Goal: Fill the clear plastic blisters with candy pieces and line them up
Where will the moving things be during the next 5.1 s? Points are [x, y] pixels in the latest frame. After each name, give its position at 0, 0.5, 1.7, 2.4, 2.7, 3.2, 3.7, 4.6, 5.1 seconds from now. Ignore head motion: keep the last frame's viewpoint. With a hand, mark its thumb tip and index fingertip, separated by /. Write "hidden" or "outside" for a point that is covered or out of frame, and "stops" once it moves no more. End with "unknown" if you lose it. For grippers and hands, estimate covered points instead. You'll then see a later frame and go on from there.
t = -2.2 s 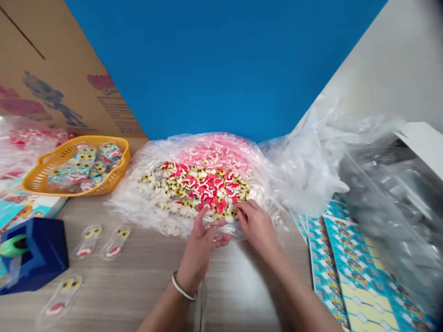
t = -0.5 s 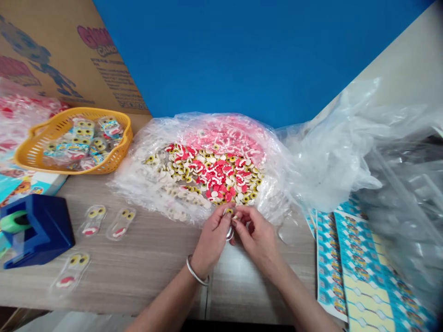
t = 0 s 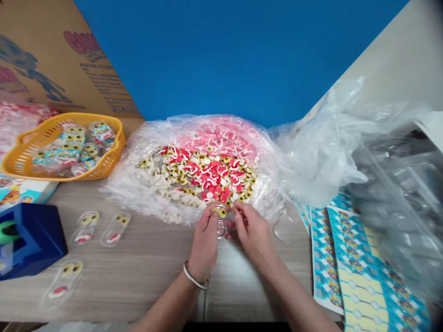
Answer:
clear plastic blister: [219, 223] [215, 220] [238, 235] [270, 251] [274, 253] [268, 250] [268, 250] [269, 250] [145, 232]
clear plastic blister lid: hidden hidden hidden hidden [290, 263] [286, 255] [290, 255] [269, 250] [145, 232]
yellow candy eyes: [219, 211] [214, 210] [240, 225] [270, 240] [274, 247] [269, 247] [269, 246] [271, 245] [149, 227]
red and white candy mouth: hidden [228, 195] [236, 245] [271, 264] hidden hidden hidden hidden hidden
right hand: [236, 212]/[229, 205] [232, 199]/[228, 200] [254, 237]/[253, 243] [292, 266]/[287, 266] [296, 263]/[287, 260] [289, 254]/[286, 258] [298, 249]/[290, 244] [275, 279]/[270, 270] [247, 291]/[241, 283]

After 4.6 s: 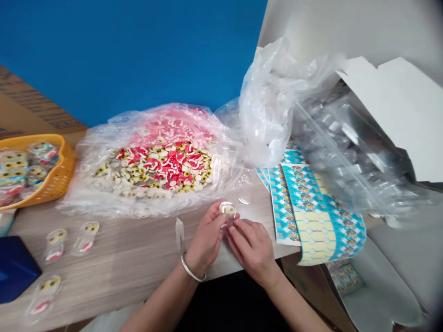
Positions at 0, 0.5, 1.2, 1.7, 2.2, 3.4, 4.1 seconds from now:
clear plastic blister: [227, 215] [124, 234] hidden hidden hidden [99, 239] [99, 239]
clear plastic blister lid: [227, 215] [124, 234] hidden hidden hidden [99, 239] [99, 239]
yellow candy eyes: [228, 210] [128, 228] hidden hidden hidden [104, 230] [104, 230]
yellow candy eyes: hidden hidden hidden hidden hidden [192, 185] [179, 195]
left hand: [230, 211]/[228, 204] [117, 237]/[110, 225] unknown
right hand: [233, 236]/[225, 229] [211, 253]/[204, 248] [223, 238]/[218, 233] [291, 180]/[288, 174] [277, 175]/[274, 173] [197, 185]/[195, 187] [185, 194]/[183, 199]

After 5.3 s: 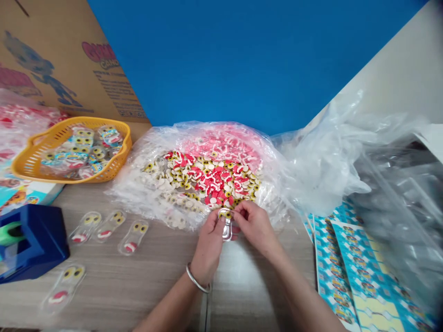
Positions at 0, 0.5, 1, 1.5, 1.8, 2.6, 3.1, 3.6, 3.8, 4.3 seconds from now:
clear plastic blister: [226, 224] [224, 223] [255, 259] [299, 286] [311, 294] [223, 288] [145, 252] [182, 265] stops
clear plastic blister lid: [288, 233] [288, 233] [288, 233] [300, 263] [314, 296] [215, 257] hidden hidden hidden hidden
yellow candy eyes: [225, 211] [225, 213] [251, 239] [282, 259] [291, 267] [220, 274] [149, 241] [173, 244] stops
red and white candy mouth: hidden [235, 196] [249, 263] [289, 292] [299, 295] hidden hidden hidden hidden hidden
translucent plastic bag of blisters: [324, 161] [324, 161] [324, 161] [324, 161] [324, 161] [324, 161] [324, 161] [324, 161] [324, 161] [323, 145]
left hand: [228, 215]/[229, 212] [228, 213]/[228, 210] [244, 236]/[245, 228] [272, 254]/[266, 246] [269, 245]/[275, 252] [220, 277]/[213, 252] [150, 256]/[153, 243] unknown
right hand: [235, 213]/[235, 217] [236, 206]/[236, 208] [246, 272]/[240, 261] [292, 251]/[286, 253] [321, 297]/[318, 305] [222, 261]/[220, 262] [161, 236]/[161, 241] [310, 273]/[301, 269] [361, 281]/[355, 273] [350, 263]/[347, 255]

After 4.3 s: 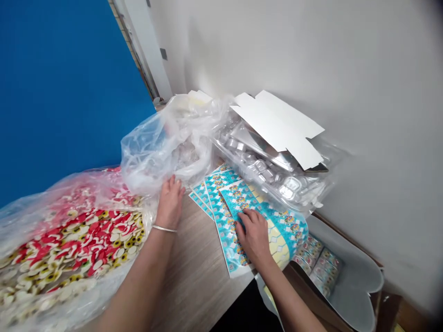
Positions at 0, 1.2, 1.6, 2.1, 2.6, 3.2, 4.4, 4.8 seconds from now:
clear plastic blister: hidden [212, 247] [190, 263] [169, 281] [168, 276] [170, 281] [97, 290] [110, 274]
yellow candy eyes: hidden hidden hidden hidden hidden hidden [125, 235] [108, 261]
left hand: [181, 180]/[172, 172] [213, 251]/[212, 233] [190, 266]/[189, 236] [172, 278]/[180, 254] unknown
right hand: [239, 221]/[237, 215] [255, 191]/[255, 191] [195, 268]/[190, 262] [172, 275]/[179, 274] [169, 276]/[171, 277] [167, 277]/[173, 283] [128, 237]/[127, 240] [109, 262]/[114, 261]

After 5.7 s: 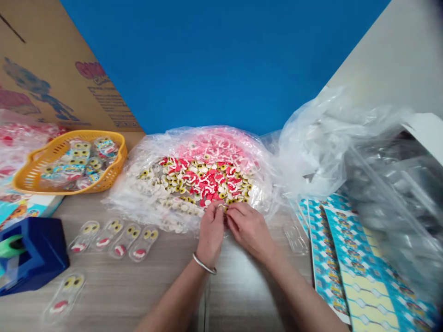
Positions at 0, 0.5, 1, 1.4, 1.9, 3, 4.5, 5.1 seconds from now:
clear plastic blister: [222, 214] [228, 214] [224, 218] [225, 218] [238, 234] [263, 256] [268, 259] [326, 256]
yellow candy eyes: [223, 207] [226, 207] [221, 210] [223, 210] [240, 225] [265, 247] [271, 252] [329, 247]
red and white candy mouth: hidden hidden hidden [234, 181] [235, 242] [264, 268] [268, 269] [327, 267]
translucent plastic bag of blisters: [314, 150] [314, 150] [314, 150] [314, 150] [314, 150] [314, 150] [309, 143] [330, 156]
right hand: [229, 215]/[225, 218] [240, 186]/[237, 186] [238, 207]/[240, 207] [236, 184]/[232, 184] [242, 253]/[235, 252] [309, 222]/[306, 218] [305, 162]/[304, 153] [314, 204]/[306, 201]

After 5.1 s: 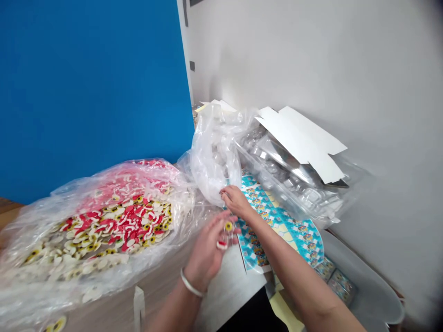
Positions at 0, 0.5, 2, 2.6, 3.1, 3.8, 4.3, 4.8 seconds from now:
clear plastic blister: [226, 234] [207, 220] [69, 331] outside stops
clear plastic blister: [222, 229] [222, 229] [222, 229] [206, 260] [143, 273] [144, 270] [146, 267] [150, 267]
yellow candy eyes: [228, 226] [208, 213] [75, 321] [79, 319] stops
red and white candy mouth: [222, 244] [205, 228] hidden outside stops
yellow candy eyes: hidden hidden hidden hidden hidden hidden [136, 239] [125, 261]
left hand: [227, 218]/[228, 214] [208, 207]/[209, 206] outside [188, 279]/[188, 262] [121, 263]/[130, 260] [119, 260]/[130, 256] [115, 258]/[130, 251] [129, 261]/[133, 249]
right hand: [224, 195]/[220, 195] [238, 199]/[233, 195] outside/[86, 329] [202, 273]/[201, 275] [151, 231]/[145, 233] [145, 225]/[142, 225] [139, 238]/[138, 242] [138, 261]/[131, 261]

